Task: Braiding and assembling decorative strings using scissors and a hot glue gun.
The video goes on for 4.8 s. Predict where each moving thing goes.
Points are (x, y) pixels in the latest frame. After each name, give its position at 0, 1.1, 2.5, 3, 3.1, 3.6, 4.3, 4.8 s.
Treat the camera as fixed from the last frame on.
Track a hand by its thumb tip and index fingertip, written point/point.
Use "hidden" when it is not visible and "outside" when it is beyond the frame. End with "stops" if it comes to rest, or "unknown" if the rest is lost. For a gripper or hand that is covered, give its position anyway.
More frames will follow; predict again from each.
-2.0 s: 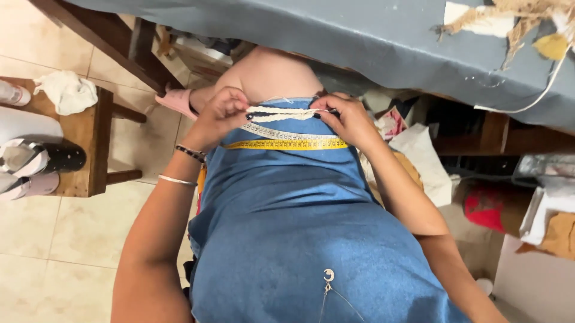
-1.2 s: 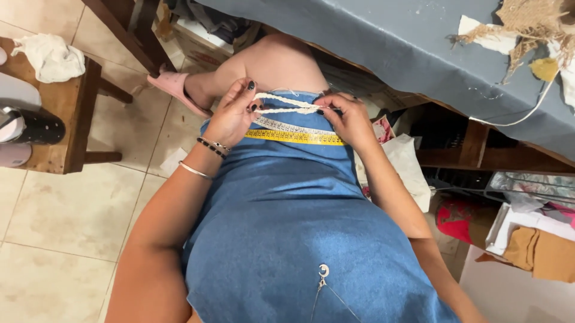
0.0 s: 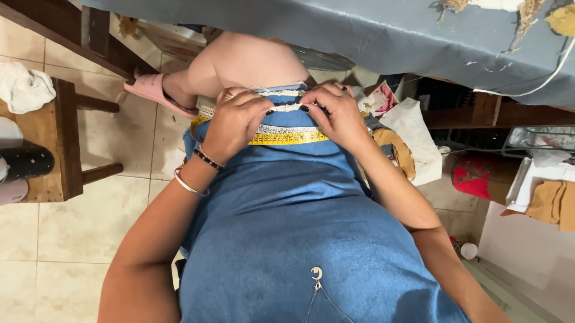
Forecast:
white braided cord loop: (285, 106) (290, 105) (289, 109) (289, 107) (288, 108) (278, 109) (264, 109) (259, 108)
left hand: (268, 108)/(272, 104) (280, 113)/(286, 109) (283, 98)/(284, 92) (280, 101)/(287, 101) (279, 102)/(287, 102) (275, 105)/(287, 102) (237, 115)/(234, 107) (226, 93)/(230, 111)

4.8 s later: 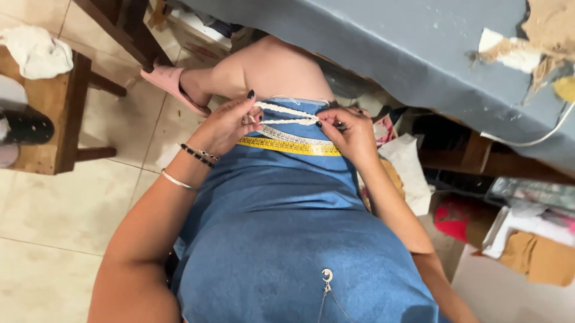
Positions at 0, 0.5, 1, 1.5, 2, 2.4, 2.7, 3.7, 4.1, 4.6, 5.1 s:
white braided cord loop: (283, 115) (278, 113) (280, 113) (311, 119) (333, 120) (339, 119) (342, 117) (346, 120) (341, 119) (342, 121) (321, 119)
left hand: (256, 95)/(255, 113) (226, 79)/(256, 101) (225, 83)/(237, 95) (304, 124)/(311, 114) (305, 121)/(310, 109) (308, 121)/(310, 112) (310, 120)/(311, 113) (315, 120)/(311, 115) (314, 121)/(310, 115) (313, 120)/(308, 114) (311, 127)/(310, 108)
right hand: (319, 123)/(319, 118) (317, 125)/(317, 120) (318, 124)/(318, 118) (325, 124)/(326, 116) (365, 129)/(365, 117) (363, 126)/(363, 118) (368, 122)/(368, 114) (384, 110)/(376, 111) (370, 119)/(374, 106) (385, 126)/(389, 115) (330, 134)/(328, 123)

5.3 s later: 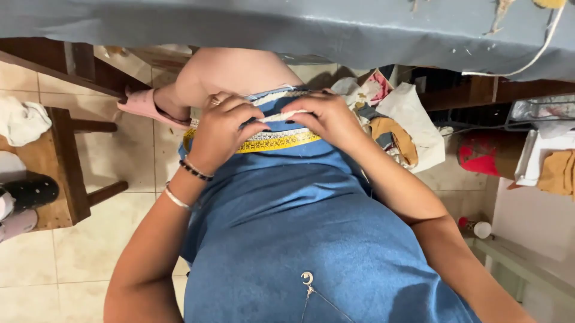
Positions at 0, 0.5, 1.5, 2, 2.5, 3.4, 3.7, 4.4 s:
left hand: (268, 124)/(262, 113) (265, 117)/(264, 111) (267, 119)/(269, 105) (271, 122)/(273, 118) (277, 123)/(281, 120) (274, 127)/(279, 127) stops
right hand: (288, 118)/(284, 113) (295, 118)/(289, 113) (299, 114)/(293, 112) (296, 118)/(293, 109) (290, 118)/(285, 115) (299, 115)/(299, 115) (297, 120)/(291, 118) (310, 116)/(311, 113)

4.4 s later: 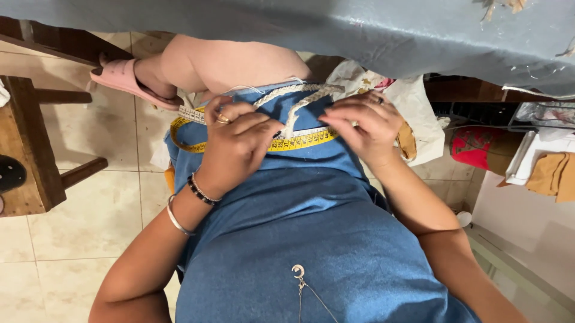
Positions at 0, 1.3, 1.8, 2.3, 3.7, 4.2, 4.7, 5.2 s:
white braided cord loop: (294, 106) (295, 104) (289, 102) (290, 105) (292, 94) (292, 99) (296, 99) (297, 105)
left hand: (283, 126)/(282, 130) (279, 117)/(288, 114) (276, 119)/(276, 120) (275, 125)/(285, 112) (285, 128)/(291, 127) (293, 127)/(294, 132) (296, 131)/(296, 135) (277, 123)/(283, 121)
right hand: (320, 119)/(323, 117) (298, 125)/(297, 116) (294, 127)/(294, 125) (302, 122)/(302, 116) (297, 133)/(295, 119) (307, 107)/(311, 116) (316, 100)/(317, 111) (335, 107)/(327, 84)

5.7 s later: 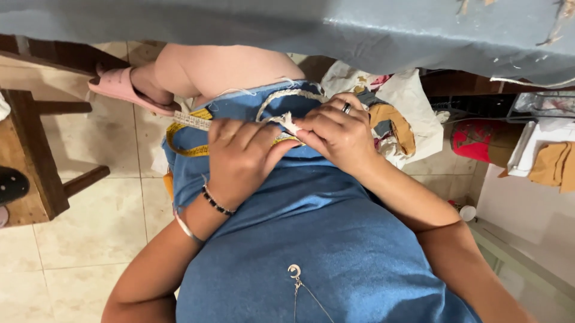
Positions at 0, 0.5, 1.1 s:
left hand: (291, 139)/(275, 128) (281, 139)/(283, 136) (272, 141)/(270, 129)
right hand: (295, 129)/(300, 125) (293, 135)/(298, 134) (308, 136)/(303, 130)

